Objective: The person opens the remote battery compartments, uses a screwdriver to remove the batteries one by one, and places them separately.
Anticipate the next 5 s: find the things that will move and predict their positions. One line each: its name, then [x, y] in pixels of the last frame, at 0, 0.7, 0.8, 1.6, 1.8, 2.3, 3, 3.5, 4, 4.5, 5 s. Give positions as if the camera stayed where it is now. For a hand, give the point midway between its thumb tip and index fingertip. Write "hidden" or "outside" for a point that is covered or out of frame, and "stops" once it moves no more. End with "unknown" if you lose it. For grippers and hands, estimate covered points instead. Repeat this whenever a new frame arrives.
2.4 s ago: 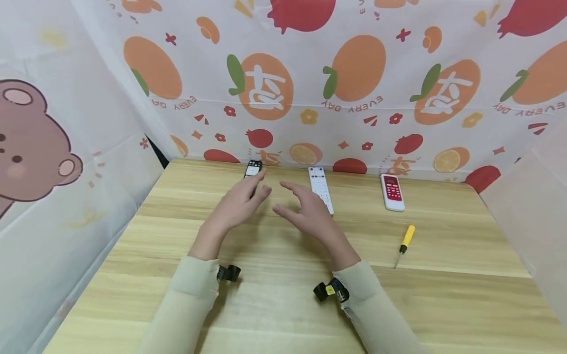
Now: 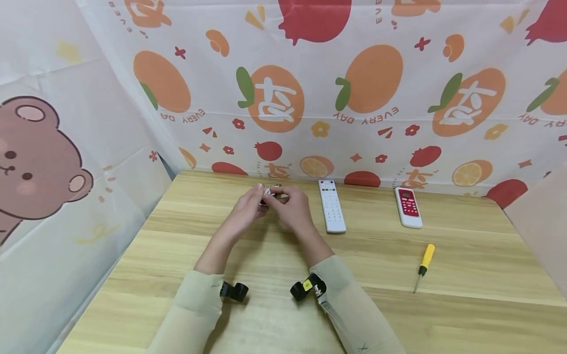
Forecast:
black remote control: [269, 196] [300, 197] [308, 202] [306, 229] [306, 233] [305, 238] [302, 236] [306, 240] [315, 253] [320, 261] [323, 267]
black battery cover: hidden hidden hidden hidden hidden hidden [325, 229] [335, 219] [397, 231] [438, 248] [440, 253]
black and gold battery: hidden hidden hidden hidden hidden hidden hidden [324, 236] [334, 252] [337, 262] [339, 267]
black and gold battery: hidden hidden hidden hidden hidden hidden hidden [325, 241] [335, 256] [337, 267] [340, 272]
left hand: [249, 187] [285, 197] [294, 204] [297, 232] [301, 234] [297, 241] [294, 244] [299, 247] [308, 259] [311, 268] [313, 273]
right hand: [252, 193] [307, 186] [317, 189] [296, 219] [297, 224] [296, 228] [299, 226] [312, 219] [381, 235] [425, 252] [425, 258]

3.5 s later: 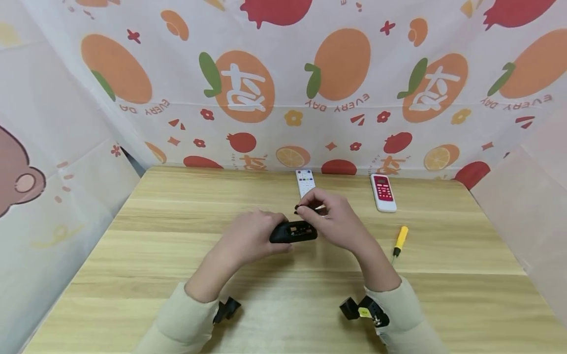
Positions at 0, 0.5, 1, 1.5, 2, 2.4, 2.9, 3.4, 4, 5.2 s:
black remote control: [280, 233] [290, 246] [295, 253] [299, 258] [300, 263] stops
black battery cover: [306, 209] [370, 218] [410, 232] [412, 237] [413, 238] stops
yellow-handled screwdriver: [399, 246] [399, 246] [399, 246] [399, 246] [396, 243] [383, 238] [344, 224] [331, 232] [331, 239] [327, 268]
black and gold battery: [299, 228] [310, 243] [313, 253] [316, 257] [317, 261] [316, 262] [315, 261] [315, 261] [314, 261] [311, 258]
black and gold battery: [300, 233] [311, 247] [314, 258] [316, 262] [318, 266] [316, 267] [315, 266] [315, 265] [315, 266] hidden
left hand: [274, 240] [284, 252] [287, 261] [290, 265] stops
right hand: [285, 211] [356, 223] [398, 237] [399, 243] [378, 228] [363, 219] [326, 208] [311, 225] [308, 238] [310, 272]

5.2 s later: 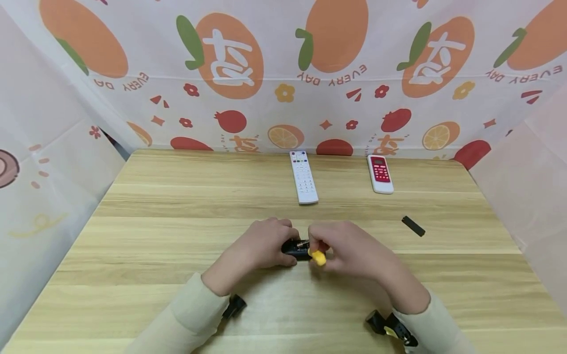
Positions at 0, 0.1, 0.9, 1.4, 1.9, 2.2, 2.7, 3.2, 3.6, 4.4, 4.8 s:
yellow-handled screwdriver: [316, 256] [319, 251] [322, 233] [320, 232] [322, 227] [322, 226] [321, 230] [320, 243] [323, 258] [321, 247] [330, 242]
black and gold battery: [303, 244] [304, 242] [301, 233] [303, 231] [314, 220] stops
right hand: [301, 258] [303, 254] [307, 235] [304, 234] [304, 228] [302, 228] [299, 235] [302, 248] [303, 260] [305, 250] [312, 244]

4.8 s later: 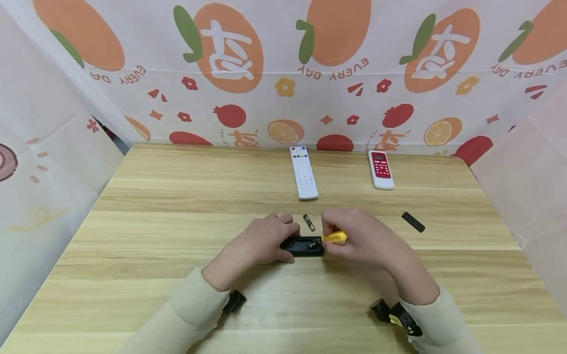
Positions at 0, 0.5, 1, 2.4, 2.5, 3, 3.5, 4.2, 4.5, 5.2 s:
black remote control: [289, 246] [288, 245] [287, 245] [265, 196] [261, 193] [242, 182] [240, 183] [237, 179] stops
yellow-handled screwdriver: [330, 239] [324, 242] [323, 234] [370, 198] [373, 197] [377, 196] [383, 196] [402, 191] [406, 191] [407, 203]
black and gold battery: [311, 244] [308, 242] [305, 235] [310, 228] stops
left hand: [280, 252] [280, 251] [279, 250] [255, 198] [250, 194] [235, 183] [230, 186] [279, 177] [307, 176] [302, 185]
right hand: [312, 241] [307, 244] [306, 238] [356, 184] [358, 182] [358, 178] [364, 176] [380, 172] [384, 184] [388, 197]

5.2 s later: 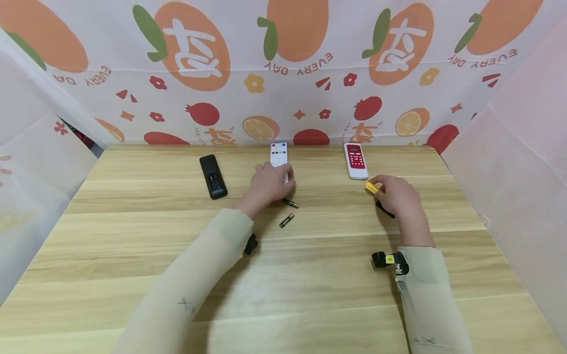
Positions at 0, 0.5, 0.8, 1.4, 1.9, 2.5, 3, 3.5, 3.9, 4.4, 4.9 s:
yellow-handled screwdriver: [377, 192] [374, 193] [370, 191] [364, 201] stops
long white remote control: [281, 165] [283, 164] [267, 167] [273, 172] [287, 180] [283, 190] [279, 197] [281, 207] [281, 213] [281, 215] [273, 204]
white battery cover: hidden hidden [280, 184] [295, 189] [316, 187] [312, 191] [309, 197] [308, 205] [307, 209] [306, 210] [308, 203]
left hand: [277, 180] [272, 163] [258, 159] [269, 168] [285, 187] [283, 193] [280, 202] [280, 211] [279, 216] [280, 217] [274, 211]
right hand: [361, 188] [359, 189] [356, 185] [300, 178] [299, 178] [297, 181] [292, 189] [283, 200] stops

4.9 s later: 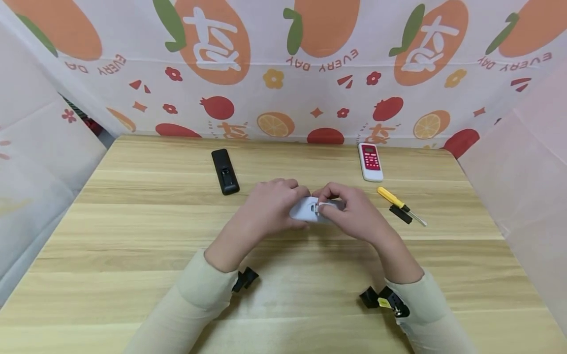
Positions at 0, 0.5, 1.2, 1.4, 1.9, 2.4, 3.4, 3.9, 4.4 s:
yellow-handled screwdriver: [401, 206] [401, 206] [401, 206] [401, 206] [398, 201] [402, 200] [359, 210] [343, 215] [349, 225]
long white remote control: [300, 208] [303, 226] [303, 233] [300, 229] [297, 228] [296, 234] stops
white battery cover: [330, 206] [355, 184] [367, 209] [370, 214] [374, 213] [374, 213] hidden hidden hidden
left hand: [293, 214] [294, 231] [292, 240] [291, 234] [287, 233] [283, 236] stops
right hand: [306, 205] [338, 185] [353, 213] [353, 210] [378, 194] [375, 188] [315, 188] [308, 198] [308, 215]

